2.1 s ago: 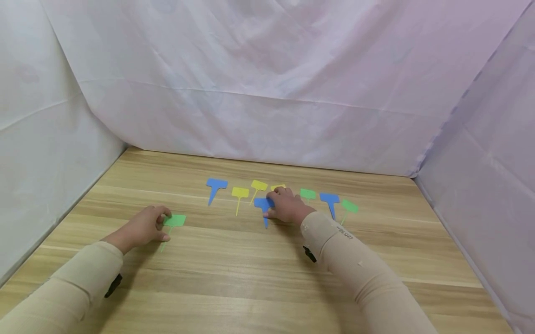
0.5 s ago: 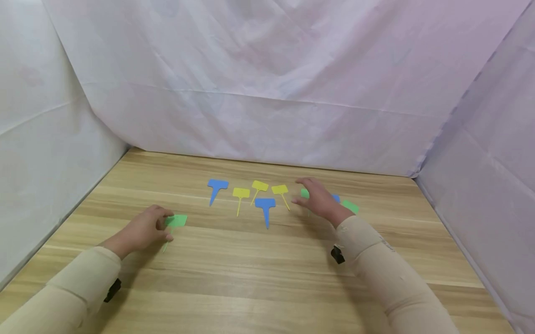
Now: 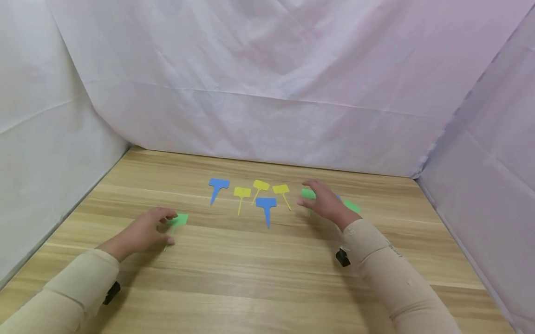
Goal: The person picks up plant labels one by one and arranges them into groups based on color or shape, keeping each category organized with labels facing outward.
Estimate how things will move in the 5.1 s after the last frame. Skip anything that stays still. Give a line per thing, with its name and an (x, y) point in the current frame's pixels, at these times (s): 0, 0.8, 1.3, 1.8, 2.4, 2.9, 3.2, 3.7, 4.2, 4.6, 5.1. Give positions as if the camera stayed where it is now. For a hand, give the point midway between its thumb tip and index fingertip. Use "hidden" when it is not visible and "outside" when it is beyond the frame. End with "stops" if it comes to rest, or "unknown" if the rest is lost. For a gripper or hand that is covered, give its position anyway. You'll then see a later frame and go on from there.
right hand: (301, 192) (310, 194) (311, 198) stops

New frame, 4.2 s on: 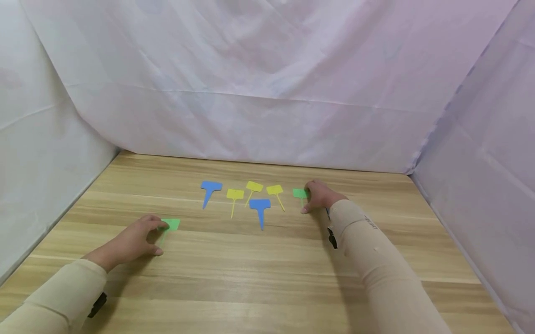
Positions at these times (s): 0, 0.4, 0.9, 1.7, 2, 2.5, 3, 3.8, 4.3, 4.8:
right hand: (304, 201) (304, 201) (304, 200) (303, 199) (303, 198) (306, 196) (307, 194) (307, 187) (301, 188) (294, 188)

